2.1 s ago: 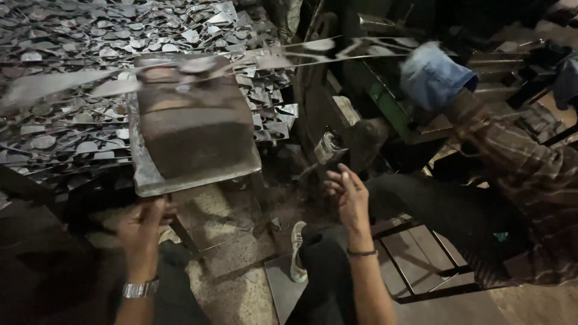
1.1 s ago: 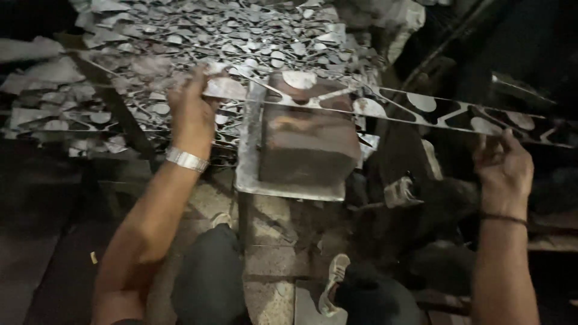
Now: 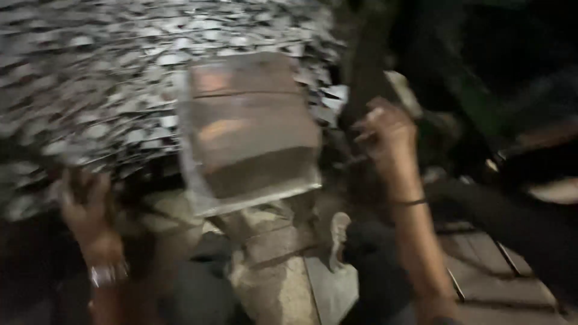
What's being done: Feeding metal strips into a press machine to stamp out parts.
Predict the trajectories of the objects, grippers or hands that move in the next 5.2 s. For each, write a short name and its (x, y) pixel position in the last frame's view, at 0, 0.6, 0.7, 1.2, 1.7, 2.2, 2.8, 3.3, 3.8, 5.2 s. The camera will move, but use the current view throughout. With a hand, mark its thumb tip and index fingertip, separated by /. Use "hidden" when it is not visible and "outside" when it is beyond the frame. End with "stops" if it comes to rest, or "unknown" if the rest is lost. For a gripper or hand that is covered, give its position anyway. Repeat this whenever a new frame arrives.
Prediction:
left hand: (107, 174)/(67, 158) (238, 227)/(207, 225) (246, 231)/(226, 230) (294, 237)/(296, 230) (303, 235)/(306, 232) (304, 238)/(307, 235) (308, 237)/(310, 233) (308, 235)/(311, 234) (310, 238)/(313, 235) (304, 242)/(308, 239)
right hand: (378, 109)/(371, 101) (321, 233)/(320, 226) (313, 243)/(312, 236) (298, 268)/(304, 257) (301, 267)/(306, 254) (299, 269)/(307, 256) (301, 261)/(304, 256) (309, 262)/(309, 256) (307, 259)/(309, 255) (305, 277)/(303, 262)

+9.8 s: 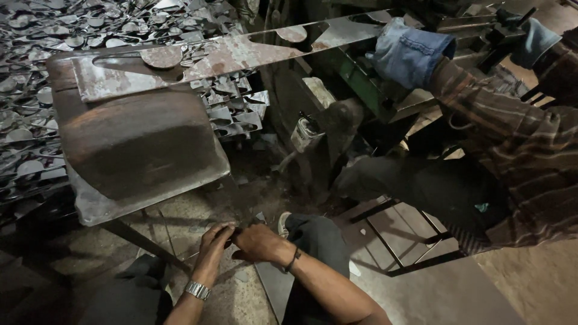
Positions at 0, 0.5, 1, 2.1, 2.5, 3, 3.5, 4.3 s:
left hand: (230, 227)/(235, 225) (231, 227)/(235, 225) (230, 227)/(233, 224) (224, 226)/(229, 225) (220, 225)/(224, 223) (119, 252)/(146, 236) (109, 265)/(133, 251) (254, 232)/(251, 225)
right hand: (235, 258)/(237, 245) (235, 258)/(239, 246) (235, 258)/(235, 243) (236, 257)/(238, 242) (237, 253)/(240, 239) (257, 225)/(260, 220) (273, 221)/(274, 207) (249, 272)/(260, 262)

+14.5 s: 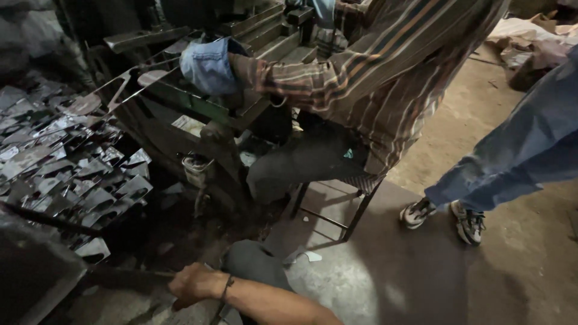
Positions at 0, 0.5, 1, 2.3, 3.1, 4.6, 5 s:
long punched metal strip: (131, 87) (131, 87) (131, 87) (131, 87) (131, 87) outside hidden
right hand: (173, 313)/(188, 299) (177, 307)/(188, 290) (180, 300)/(188, 293) (189, 285)/(191, 286) (189, 286)/(192, 280) (9, 213)/outside outside

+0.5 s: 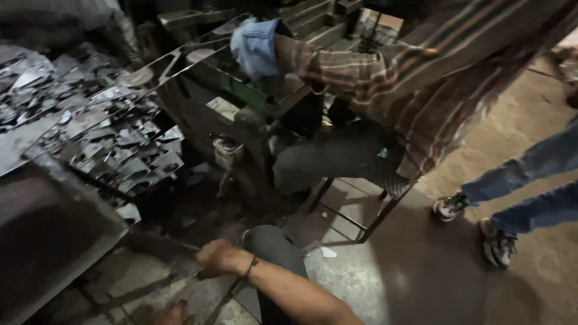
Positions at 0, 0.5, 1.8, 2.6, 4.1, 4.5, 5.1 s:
long punched metal strip: (135, 83) (135, 83) (135, 83) (135, 83) (64, 289) hidden hidden
right hand: (197, 282)/(208, 268) (201, 276)/(209, 270) (210, 264)/(212, 265) (209, 264)/(213, 259) (72, 175)/(48, 169) outside (189, 197)/(189, 185)

